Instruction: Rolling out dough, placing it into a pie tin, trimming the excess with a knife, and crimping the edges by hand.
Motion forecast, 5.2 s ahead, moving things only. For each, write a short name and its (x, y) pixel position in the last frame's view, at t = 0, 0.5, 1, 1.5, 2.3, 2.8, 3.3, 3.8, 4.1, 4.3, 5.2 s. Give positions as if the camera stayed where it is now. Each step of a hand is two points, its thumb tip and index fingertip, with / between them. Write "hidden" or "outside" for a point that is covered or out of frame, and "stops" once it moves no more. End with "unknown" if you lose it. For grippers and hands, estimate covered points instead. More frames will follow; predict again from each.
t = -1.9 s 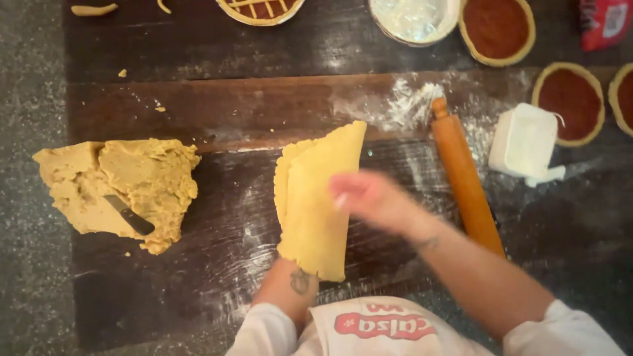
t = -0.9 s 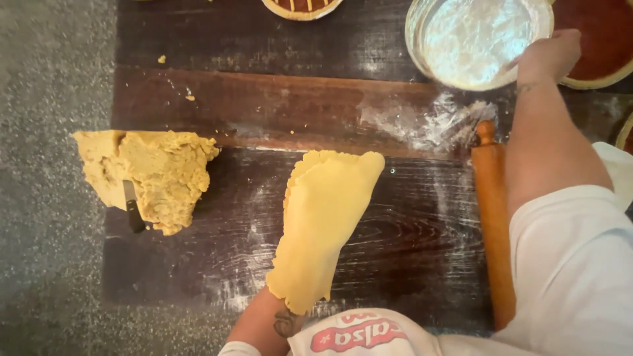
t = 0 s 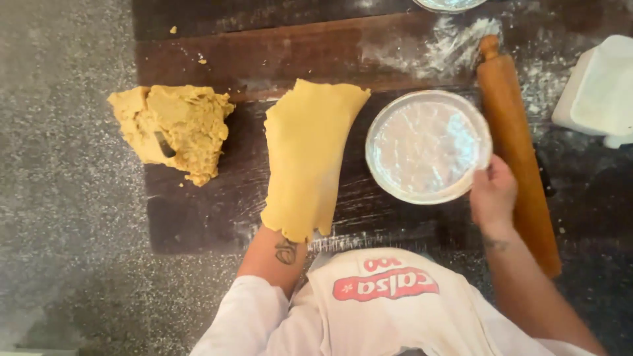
rolled dough sheet: (307, 158) (333, 151) (392, 161) (385, 158) (371, 150) (367, 155) (369, 159) (363, 166) (364, 159) (361, 166) (361, 144)
foil pie tin: (428, 146) (386, 154) hidden hidden hidden hidden hidden hidden hidden hidden hidden
left hand: (333, 150)/(336, 130) (393, 149)/(387, 115) (323, 138)/(317, 123) (315, 136)/(318, 128) (265, 117)/(311, 111) (267, 105)/(315, 105) (269, 100)/(318, 105) (274, 104)/(318, 114) (274, 103)/(324, 112) (275, 107)/(322, 116) (278, 111)/(321, 120)
right hand: (474, 168)/(472, 152) (428, 163)/(425, 147) (478, 152)/(465, 150) (346, 166)/(354, 135) (332, 169)/(331, 133) (336, 182)/(324, 151) (332, 189)/(326, 154) (338, 193)/(327, 160) (338, 189)/(332, 152) (344, 179)/(345, 146) (347, 168)/(341, 132)

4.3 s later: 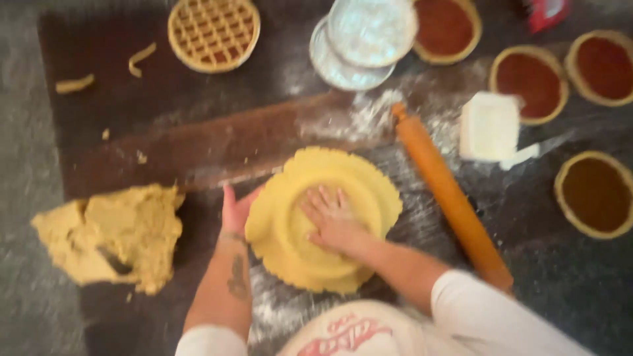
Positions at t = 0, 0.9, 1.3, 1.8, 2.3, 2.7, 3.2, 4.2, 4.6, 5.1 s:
rolled dough sheet: (322, 220) (317, 199) (316, 196) (318, 209) (319, 193) (317, 211) (324, 203) (324, 190) stops
black-handled knife: (115, 261) (115, 261) (115, 261) (115, 261) (115, 261) (162, 203) (394, 239) (338, 254) (331, 259) (328, 262)
left hand: (227, 183)/(274, 181) (230, 186)/(273, 185) (224, 181)/(268, 179) (223, 184)/(264, 184) (241, 210)/(261, 206) (263, 212)/(269, 212) (269, 231)/(283, 229) (301, 246)/(299, 236) stops
right hand: (309, 236)/(302, 204) (309, 225)/(296, 192) (310, 220)/(299, 184) (313, 226)/(305, 190) (177, 262)/(146, 217) (156, 211)/(148, 207) (390, 239)/(390, 236) (338, 253)/(335, 250) (331, 260)/(327, 254) (327, 264)/(325, 259)

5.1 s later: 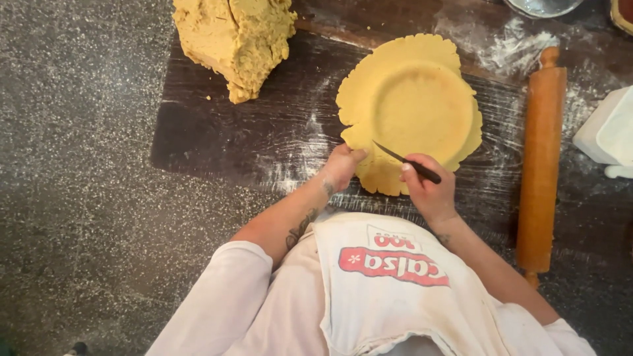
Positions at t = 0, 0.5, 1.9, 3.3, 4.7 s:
black-handled knife: (408, 162) (394, 161) (428, 169) (449, 173) (457, 175)
left hand: (367, 150)/(365, 145) (365, 148)/(364, 144) (394, 141)/(389, 119) (439, 156)/(442, 116) (439, 156)/(443, 116)
right hand: (404, 164)/(405, 159) (389, 162)/(389, 156) (415, 168)/(415, 164) (444, 171)/(443, 167) (455, 172)/(453, 167)

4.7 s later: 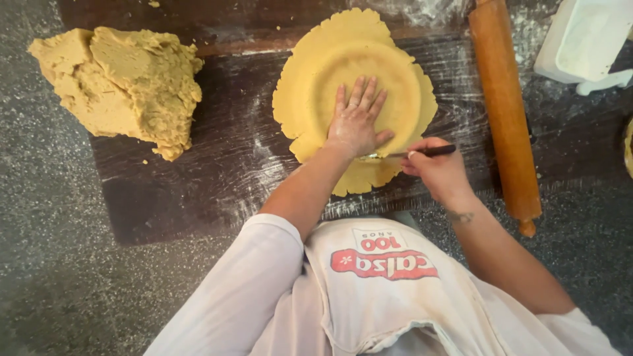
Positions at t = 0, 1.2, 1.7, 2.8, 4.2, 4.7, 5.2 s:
black-handled knife: (413, 153) (442, 70) (429, 33) (351, 9) (280, 28) (247, 43) (248, 64)
left hand: (393, 135)/(384, 90) (394, 135)/(384, 91) (395, 112)/(375, 76) (369, 131)/(371, 82) (360, 124)/(345, 75) (355, 128)/(339, 79) (351, 124)/(325, 82)
right hand: (411, 152)/(408, 146) (443, 86)/(438, 82) (431, 57)/(423, 51) (370, 33)/(359, 36) (325, 41)/(315, 46) (305, 55)/(295, 61) (300, 61)/(294, 64)

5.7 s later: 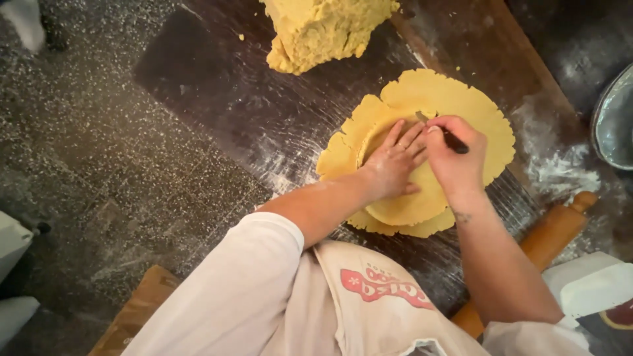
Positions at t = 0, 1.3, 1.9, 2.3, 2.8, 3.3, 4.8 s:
rolled dough sheet: (410, 168) (410, 168) (410, 168) (410, 168) (407, 176) (407, 185) (456, 188)
black-handled knife: (442, 133) (508, 163) (526, 198) (508, 210) stops
strip of dough trimmings: hidden hidden (486, 113) (454, 53) (373, 65) (373, 65) (362, 98)
left hand: (419, 193)/(430, 149) (421, 197)/(434, 151) (400, 91)/(400, 84) (367, 79)/(378, 49) (421, 128)/(421, 122) (439, 140)/(443, 139) (324, 199)/(348, 184)
right hand: (428, 132)/(420, 124) (465, 149)/(453, 141) (505, 219)/(506, 196) (482, 118)/(489, 104) (455, 151)/(459, 150) (445, 155)/(456, 141) (402, 246)/(411, 236)

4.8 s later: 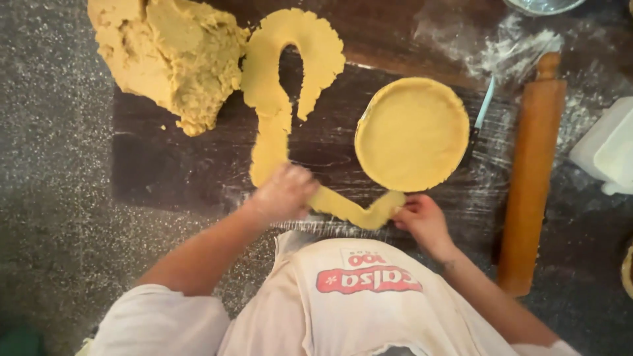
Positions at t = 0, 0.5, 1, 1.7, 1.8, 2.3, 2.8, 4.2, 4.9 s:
strip of dough trimmings: (272, 114) (254, 114) (254, 116) (247, 119) (247, 120) (248, 121) (252, 118) stops
small piece of dough: hidden hidden hidden hidden hidden (345, 162) (352, 155) (368, 106) (367, 104)
left hand: (307, 208)/(317, 184) (332, 200)/(322, 173) (337, 188)/(333, 183) (321, 170)/(318, 167) (319, 168)/(317, 168) (313, 158)/(308, 164) (347, 166)/(351, 152) (364, 113)/(361, 113) (365, 118)/(359, 118)
right hand: (393, 210)/(402, 196) (342, 183)/(333, 159) (345, 184)/(339, 176) (323, 174)/(321, 158) (322, 173)/(321, 163) (344, 167)/(347, 159) (354, 159)/(356, 148) (371, 107)/(372, 102) (374, 100)/(374, 99)

